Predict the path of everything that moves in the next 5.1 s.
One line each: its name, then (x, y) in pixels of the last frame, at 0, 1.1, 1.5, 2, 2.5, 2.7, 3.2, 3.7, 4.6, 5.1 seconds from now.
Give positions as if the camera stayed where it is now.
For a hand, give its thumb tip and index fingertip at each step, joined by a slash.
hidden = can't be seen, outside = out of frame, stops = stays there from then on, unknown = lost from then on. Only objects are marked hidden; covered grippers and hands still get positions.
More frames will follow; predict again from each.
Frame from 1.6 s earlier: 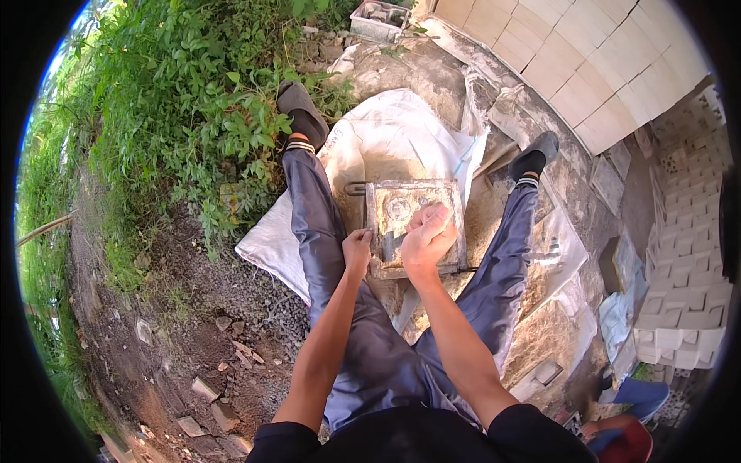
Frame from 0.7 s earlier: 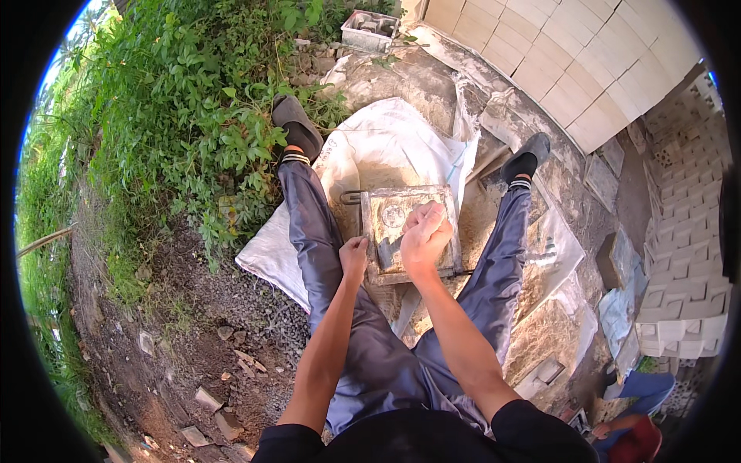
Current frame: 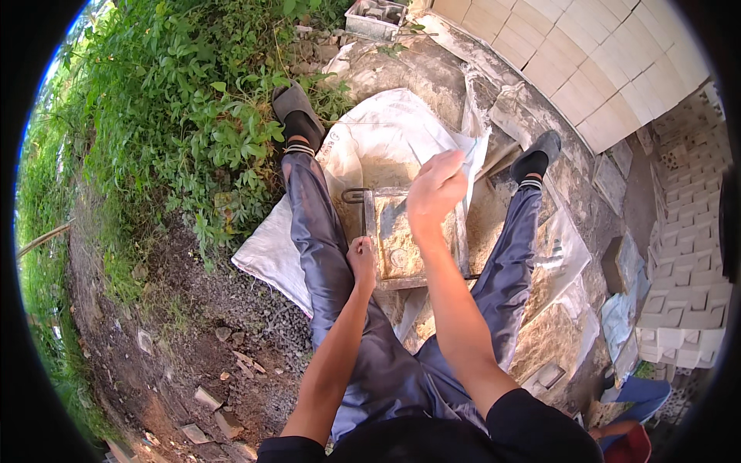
metal hammer: (401, 210) (412, 209) (419, 235) (413, 259) (406, 261) (421, 252) (415, 231) (403, 209) (409, 244) (416, 258)
right hand: (448, 154)/(426, 179) (478, 165)/(445, 189) (482, 187)/(450, 209) (459, 215)/(436, 235) (450, 230)/(430, 247) (502, 212)/(470, 230) (489, 175)/(456, 199) (465, 143)/(438, 171) (458, 196)/(434, 219) (469, 214)/(443, 234)

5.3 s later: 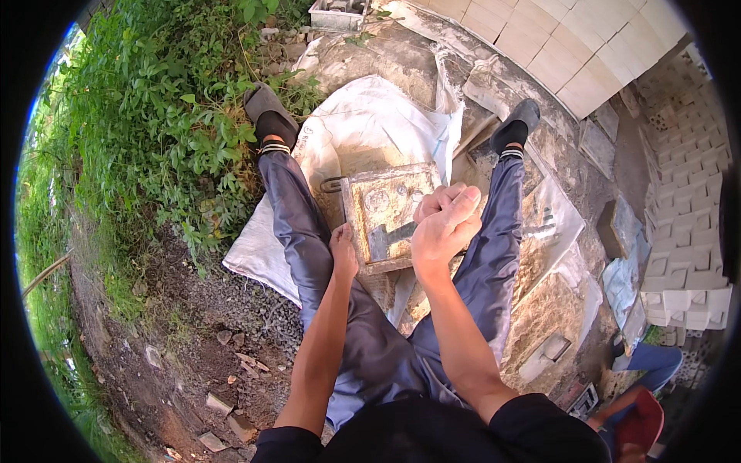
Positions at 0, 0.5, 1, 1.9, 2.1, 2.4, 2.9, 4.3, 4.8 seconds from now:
metal hammer: (397, 235) (378, 238) (374, 216) (455, 215) (462, 214) (455, 216) (445, 215) (454, 210) (449, 215)
left hand: (346, 226)/(348, 226) (349, 226)/(351, 227) (347, 226)/(350, 226) (396, 221)/(402, 212) (393, 217)/(398, 211) (376, 214)/(381, 208) (370, 226)/(379, 222) (393, 235)/(367, 209) (383, 230)/(377, 215)
right hand: (466, 188)/(433, 213) (421, 195)/(406, 216) (420, 164)/(399, 189) (494, 151)/(477, 183) (505, 160)/(487, 190) (491, 160)/(477, 192) (490, 155)/(475, 188) (475, 151)/(465, 184) (471, 151)/(463, 182)

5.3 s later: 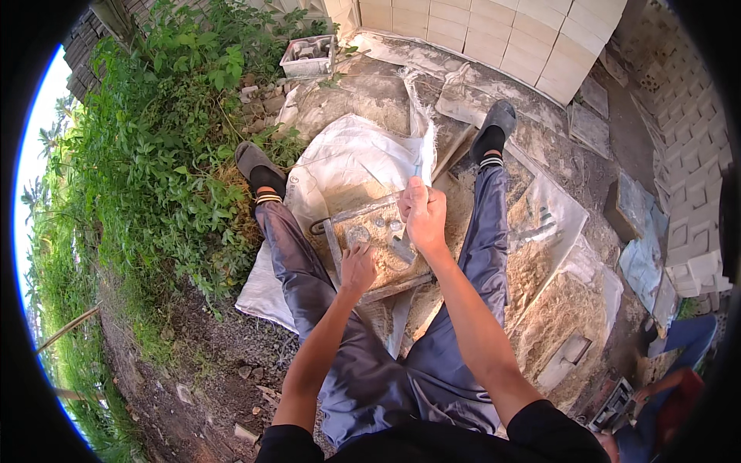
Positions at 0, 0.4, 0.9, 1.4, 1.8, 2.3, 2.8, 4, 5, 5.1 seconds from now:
left hand: (373, 261)/(375, 252) (358, 251)/(358, 250) (365, 252)/(357, 247) (392, 265)/(386, 246) (367, 263)/(362, 258) (369, 247)/(345, 231) (375, 240)/(367, 220) (365, 243)/(361, 225) (379, 238)/(372, 221) (378, 236)/(370, 218)

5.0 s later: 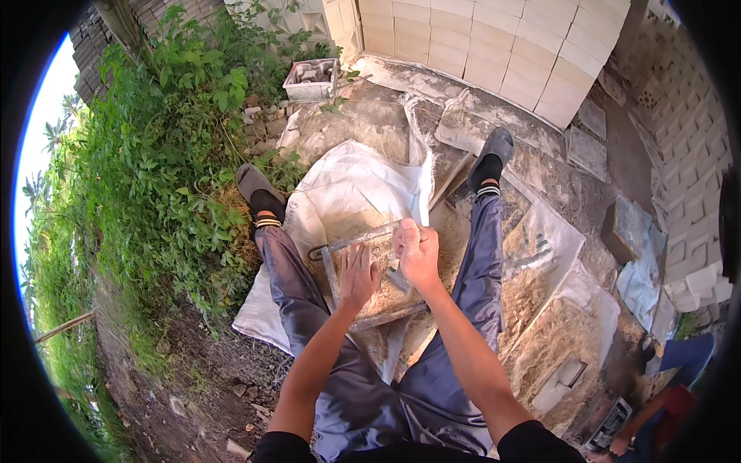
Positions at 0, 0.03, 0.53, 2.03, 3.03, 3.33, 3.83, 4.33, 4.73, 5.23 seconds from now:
metal hammer: (401, 275) (400, 276) (390, 276) (414, 276) (403, 277) (385, 274) (391, 275) (395, 279) (414, 281) (382, 282)
left hand: (374, 266)/(367, 249) (373, 264)/(365, 246) (379, 274)/(376, 260) (380, 269)/(388, 252) (373, 295)/(379, 275) (364, 286)/(359, 264) (379, 259)/(370, 246) (392, 265)/(401, 251) (402, 296)/(406, 275) (387, 309)/(381, 289)
right hand: (407, 219)/(405, 247) (406, 219)/(406, 247) (404, 225)/(406, 253) (466, 241)/(454, 267) (449, 237)/(442, 264) (407, 221)/(409, 250) (418, 227)/(416, 255) (431, 237)/(424, 266) (488, 236)/(471, 266) (402, 233)/(404, 262)

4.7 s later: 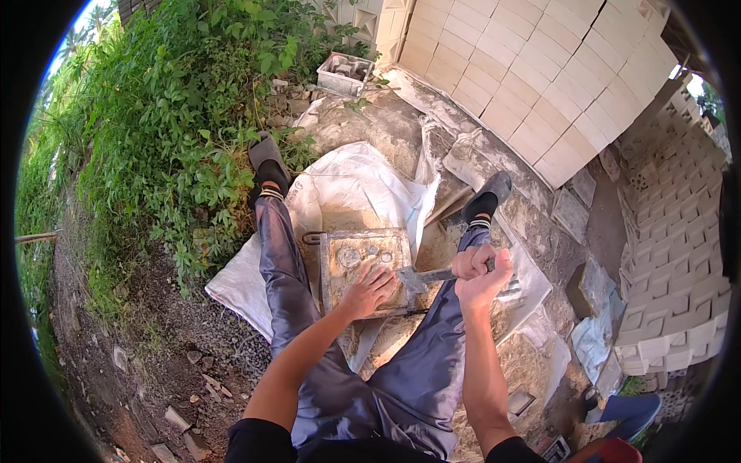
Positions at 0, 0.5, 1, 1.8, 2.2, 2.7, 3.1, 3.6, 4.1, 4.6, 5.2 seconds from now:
metal hammer: (431, 277) (393, 275) (393, 253) (401, 245) (401, 247) (398, 248) (397, 253) (417, 251) (415, 251) (417, 260) (429, 274)
left hand: (384, 298)/(393, 279) (367, 307)/(366, 286) (375, 304)/(364, 278) stops
right hand: (505, 251)/(479, 275) (424, 235)/(415, 262) (417, 215)/(412, 243) (447, 199)/(440, 235) (451, 205)/(441, 238) (444, 207)/(435, 239) (430, 217)/(426, 246) (472, 209)/(451, 239) (464, 215)/(453, 240) (463, 220)/(454, 244) (488, 243)/(474, 269)

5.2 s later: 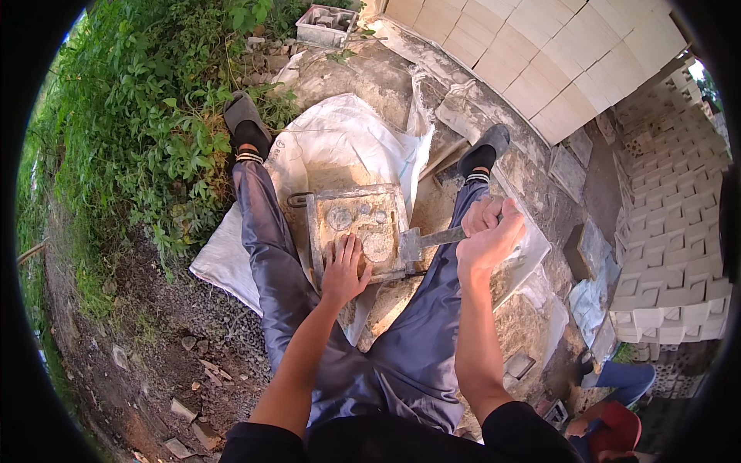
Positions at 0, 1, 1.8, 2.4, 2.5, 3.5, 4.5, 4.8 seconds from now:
metal hammer: (435, 238) (426, 250) (418, 252) (411, 248) (419, 240) (409, 196) (410, 201) (411, 215)
left hand: (369, 269)/(358, 242) (354, 267)/(342, 236) stops
right hand: (502, 205)/(486, 233) (478, 208)/(466, 235) (477, 214)/(461, 238) (458, 212)/(442, 240) (472, 203)/(452, 234) (448, 137)/(436, 162) (447, 150)/(436, 175) (451, 165)/(438, 191)

